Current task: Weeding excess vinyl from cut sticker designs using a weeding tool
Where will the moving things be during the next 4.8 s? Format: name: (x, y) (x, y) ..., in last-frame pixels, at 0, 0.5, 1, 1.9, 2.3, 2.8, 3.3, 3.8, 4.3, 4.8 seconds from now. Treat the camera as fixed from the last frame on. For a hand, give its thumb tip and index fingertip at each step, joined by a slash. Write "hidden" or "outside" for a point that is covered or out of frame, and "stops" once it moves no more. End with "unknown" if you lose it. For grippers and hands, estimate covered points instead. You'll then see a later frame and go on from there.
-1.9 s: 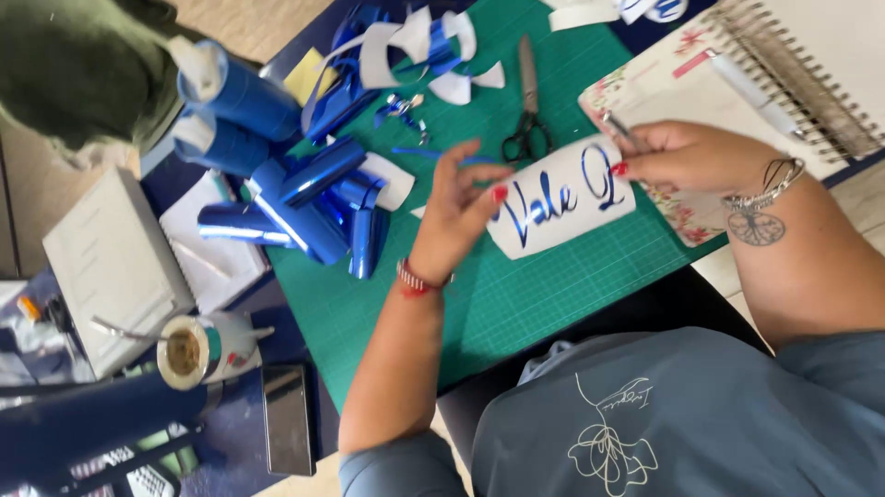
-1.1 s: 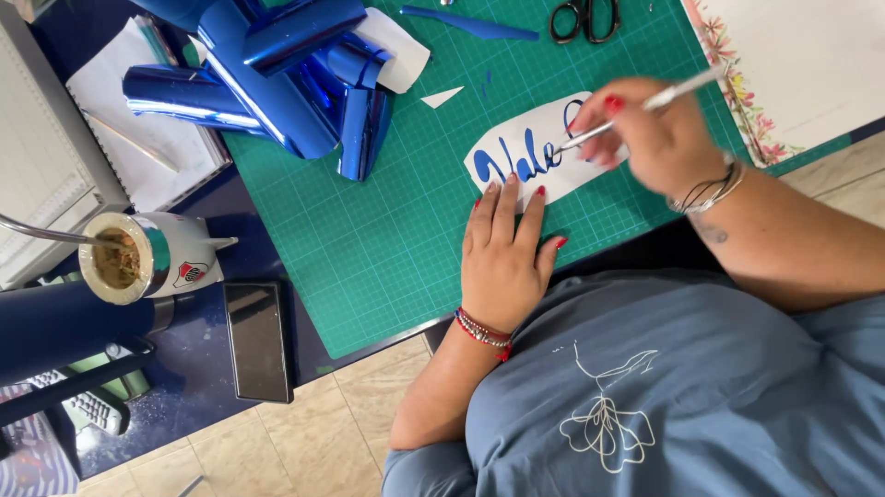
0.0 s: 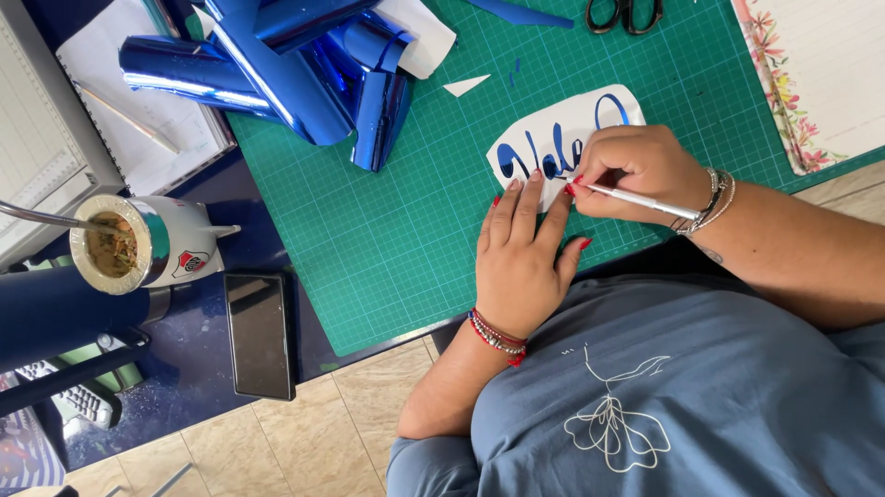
silver craft knife: (633, 197) (630, 200) (631, 191) (632, 180) (627, 162) (650, 140) (632, 122) (670, 113) (585, 190) (577, 192)
left hand: (587, 235)/(568, 190) (586, 236)/(568, 190) (586, 235)/(567, 188) (587, 239)/(568, 193) (586, 238)/(568, 192) (587, 238)/(569, 191) (587, 239)/(566, 194) (585, 241)/(560, 196) (579, 238)/(552, 200) (579, 240)/(550, 200)
right hand: (575, 178)/(587, 182) (578, 176)/(586, 182) (579, 163)/(588, 172) (577, 153)/(595, 161) (581, 141)/(597, 144) (600, 127)/(607, 117) (620, 123)/(604, 101) (619, 114)/(612, 101) (544, 174)/(554, 173) (539, 175)/(553, 182)

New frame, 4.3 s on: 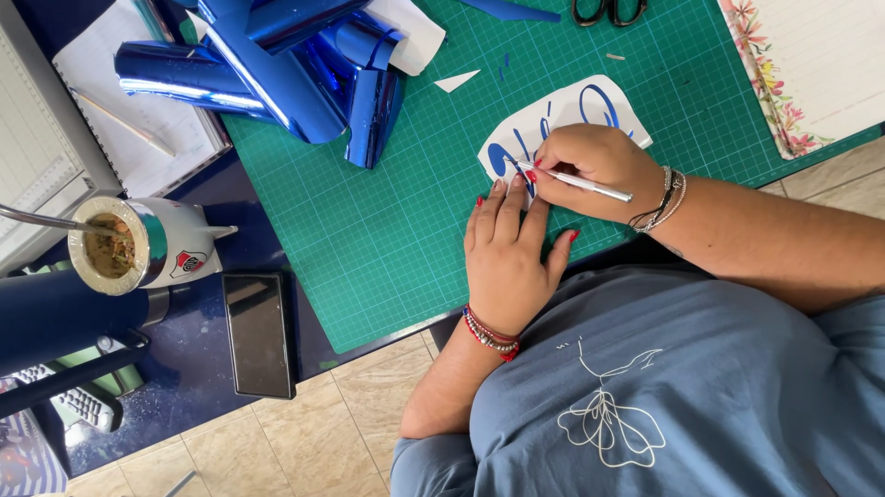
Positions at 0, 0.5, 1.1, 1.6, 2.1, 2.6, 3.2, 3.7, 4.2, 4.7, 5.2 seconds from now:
silver craft knife: (577, 181) (569, 183) (570, 178) (618, 177) (685, 213) (704, 46) (621, 33) (612, 48) (641, 107) (634, 128) (628, 121)
teardrop-shaped blue vinyl scrap: hidden hidden (496, 164) (519, 106) (540, 51) (587, 60) (553, 58) (573, 54) (594, 50) stops
left hand: (573, 229)/(544, 192) (572, 230)/(543, 193) (496, 196)/(478, 146) (477, 155)/(473, 128) (526, 64)/(536, 47) (562, 67)/(572, 39) (526, 79)/(533, 28) (538, 130)/(517, 95) (537, 174)/(510, 143) stops
right hand: (536, 166)/(546, 165) (532, 167)/(545, 174) (534, 169)/(546, 172) (557, 186)/(567, 185) (631, 206)/(637, 205) (650, 38)/(649, 36) (574, 58)/(598, 34) (573, 62)/(628, 36) (591, 110)/(595, 101) (584, 131)/(601, 129) (583, 112)/(596, 109)

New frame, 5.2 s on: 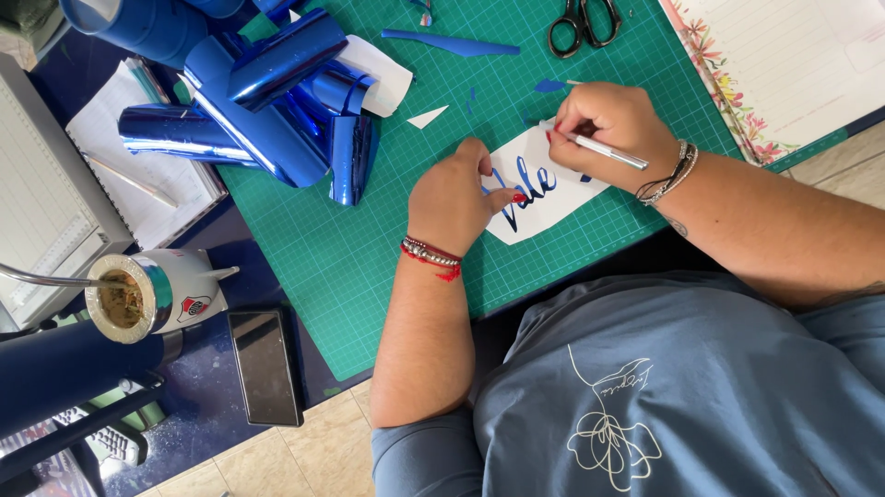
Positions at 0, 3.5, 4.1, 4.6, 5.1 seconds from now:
white "Vale Q" sticker with blue lettering: (541, 182) outside hidden hidden hidden
white "Ana" sticker with blue lettering: hidden hidden (569, 167) (558, 176) (541, 173)
silver craft knife: (595, 145) (841, 17) (711, 84) (626, 112) (606, 176)
left hand: (516, 199)/(482, 176) (481, 144)/(456, 146) (582, 229)/(563, 195) (615, 269)/(570, 196) (612, 263)/(561, 198)
right hand: (551, 139)/(562, 136) (834, 104)/(851, 76) (707, 79)/(634, 72) (609, 113)/(564, 105) (553, 181)/(559, 174)

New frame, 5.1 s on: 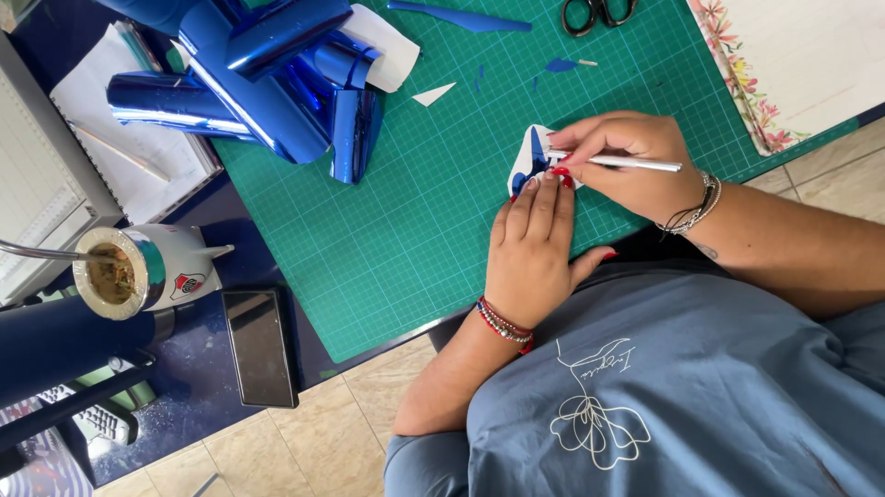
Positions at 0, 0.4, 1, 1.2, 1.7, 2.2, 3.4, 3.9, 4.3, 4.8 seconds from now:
silver craft knife: (614, 160) (625, 181) (620, 196) (621, 192) (632, 154) (620, 167) (601, 167) (631, 106) (663, 118) (600, 154)
left hand: (615, 249)/(566, 183) (612, 250)/(566, 183) (611, 248)/(564, 187) (613, 246)/(566, 185) (614, 249)/(567, 185) (611, 249)/(566, 183) (612, 248)/(566, 183) (613, 249)/(568, 188) (613, 252)/(564, 192) (599, 250)/(556, 206)
right hand: (560, 164)/(566, 157) (561, 175)/(583, 181) (557, 179)/(581, 194) (558, 175)/(579, 189) (570, 139)/(593, 154) (559, 161)/(580, 168) (548, 159)/(563, 165) (567, 103)/(588, 101) (585, 118)/(606, 115) (540, 166)/(556, 155)

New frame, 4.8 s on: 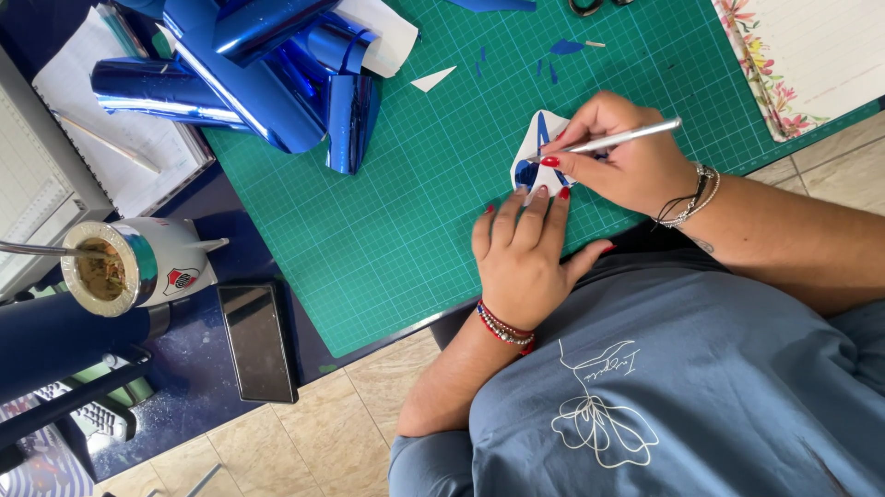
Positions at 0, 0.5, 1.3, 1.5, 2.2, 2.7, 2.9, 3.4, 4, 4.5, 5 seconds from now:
silver craft knife: (608, 141) (594, 98) (600, 94) (597, 97) (590, 104) (613, 86) (598, 99) (611, 93) (690, 54) (639, 37) hidden
small rounded blue vinyl scrap: (526, 173) (526, 173) (526, 173) (526, 173) (526, 176) (533, 172) (531, 172) (528, 165) (511, 148) (556, 131) (596, 17)
left hand: (607, 241)/(562, 196) (610, 242)/(558, 195) (610, 242)/(558, 198) (609, 244)/(558, 196) (530, 212)/(512, 184) (533, 180)/(524, 144) (538, 173)/(519, 145) (525, 175)/(521, 173) (505, 195)/(480, 153) (542, 213)/(509, 133) (549, 180)/(501, 148)
right hand: (546, 153)/(562, 142) (558, 139)/(581, 105) (559, 134)/(586, 107) (557, 137)/(584, 108) (553, 148)/(575, 116) (566, 132)/(592, 101) (555, 142)/(578, 110) (565, 136)/(590, 106) (659, 71)/(663, 58) (584, 114)/(625, 63) outside/(628, 19)

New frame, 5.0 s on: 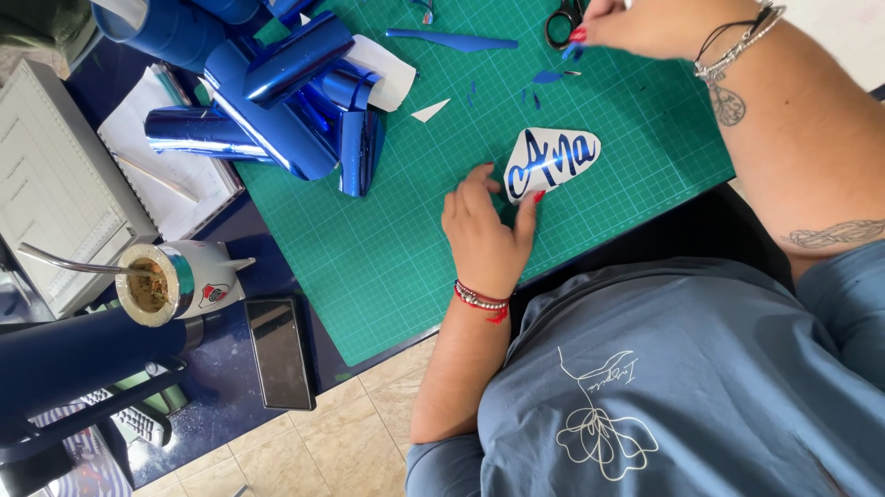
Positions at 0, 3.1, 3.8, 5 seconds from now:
silver craft knife: hidden hidden (805, 89) (587, 107)
small curled metallic blue vinyl piece: (358, 152) (358, 152) (358, 152) (517, 188)
left hand: (534, 194)/(489, 168) (715, 224)/(720, 162) (464, 193)/(388, 163) (597, 264)/(536, 203)

